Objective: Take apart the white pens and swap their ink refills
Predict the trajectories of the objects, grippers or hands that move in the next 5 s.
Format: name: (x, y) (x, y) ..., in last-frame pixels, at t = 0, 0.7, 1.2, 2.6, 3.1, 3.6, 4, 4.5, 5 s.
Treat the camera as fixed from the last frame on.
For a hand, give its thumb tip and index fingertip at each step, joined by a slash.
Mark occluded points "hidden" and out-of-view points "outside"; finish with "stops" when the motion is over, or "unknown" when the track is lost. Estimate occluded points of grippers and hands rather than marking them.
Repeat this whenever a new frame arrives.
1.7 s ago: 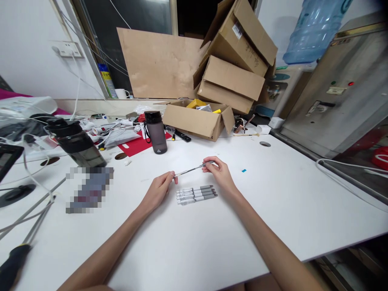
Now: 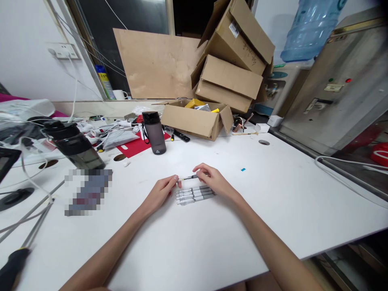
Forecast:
white pen with grey grip: (187, 178) (188, 177) (187, 175) (212, 169) (213, 168) stops
left hand: (179, 176)/(180, 189) (179, 177)/(182, 188) (180, 175)/(182, 181) (174, 172)/(178, 178) (176, 177)/(179, 182) (177, 181)/(181, 184) stops
right hand: (198, 173)/(194, 174) (197, 175)/(193, 174) (197, 173)/(193, 176) (221, 150)/(221, 156) (225, 151)/(226, 153) stops

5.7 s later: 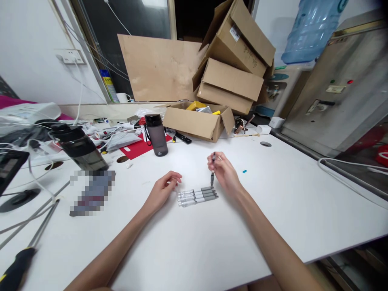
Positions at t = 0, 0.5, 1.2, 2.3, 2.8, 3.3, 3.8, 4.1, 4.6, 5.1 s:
white pen with grey grip: (213, 170) (197, 183) (196, 182) (194, 187) (196, 187) (196, 187) (194, 188) (197, 187) (198, 169) (197, 167)
bunch of white pens: (197, 196) (197, 196) (197, 196) (197, 196) (197, 196) (197, 196) (195, 196) (197, 195) (199, 175) (197, 173)
left hand: (177, 179)/(182, 179) (183, 179)/(183, 181) (182, 183)/(181, 187) (178, 182)/(180, 190) (172, 182)/(179, 185) (179, 181)/(184, 180) (181, 182)/(182, 175) (178, 180)/(182, 173) (181, 160)/(185, 158) (184, 161)/(186, 159)
right hand: (214, 159)/(214, 158) (199, 176)/(196, 181) (205, 179)/(205, 183) (206, 178)/(205, 182) (208, 177)/(203, 179) (211, 176)/(206, 177) (204, 173)/(198, 175) (208, 171)/(200, 171) (207, 158)/(201, 157) (204, 157)/(199, 158)

